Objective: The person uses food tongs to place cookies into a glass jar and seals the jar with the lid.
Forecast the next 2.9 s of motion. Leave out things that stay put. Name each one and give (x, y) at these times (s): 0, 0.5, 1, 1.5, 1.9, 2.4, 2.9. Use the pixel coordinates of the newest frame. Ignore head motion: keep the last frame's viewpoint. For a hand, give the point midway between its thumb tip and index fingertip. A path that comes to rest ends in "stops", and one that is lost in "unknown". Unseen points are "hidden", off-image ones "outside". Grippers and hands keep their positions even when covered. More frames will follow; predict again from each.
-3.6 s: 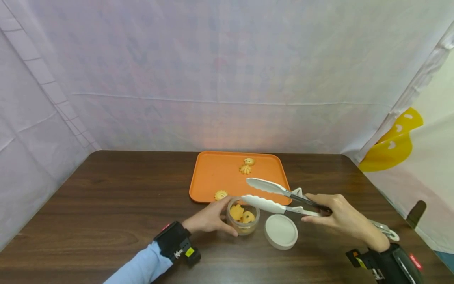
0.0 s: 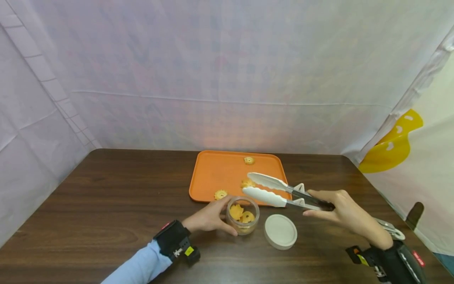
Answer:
metal tongs with white tips: (316, 204) (316, 214) (311, 217) (310, 217) (310, 216) (310, 210) (306, 188)
ridged golden flower cookie: (248, 184) (245, 203) (243, 208) (242, 207) (241, 208) (246, 216) (246, 216)
right hand: (303, 203) (301, 214) (297, 218) (295, 216) (294, 217) (295, 209) (294, 187)

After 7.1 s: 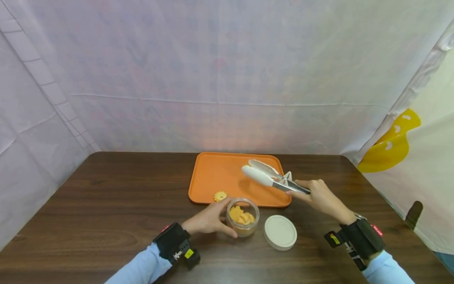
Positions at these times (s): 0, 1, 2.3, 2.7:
metal tongs with white tips: (301, 189) (315, 206) (307, 220) (304, 213)
round chocolate chip cookie: hidden (247, 186) (239, 210) (237, 215)
right hand: (287, 187) (301, 207) (292, 220) (291, 213)

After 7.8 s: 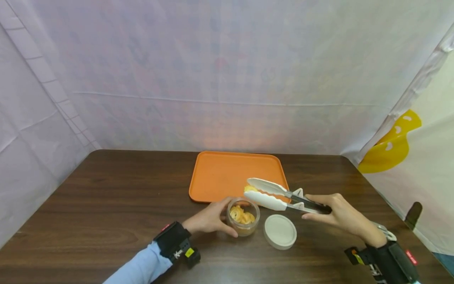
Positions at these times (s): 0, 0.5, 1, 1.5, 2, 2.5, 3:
metal tongs with white tips: hidden (309, 214) (308, 217) (309, 217) (320, 198) (337, 195) (339, 200)
round chocolate chip cookie: hidden (246, 201) (245, 207) (247, 211) stops

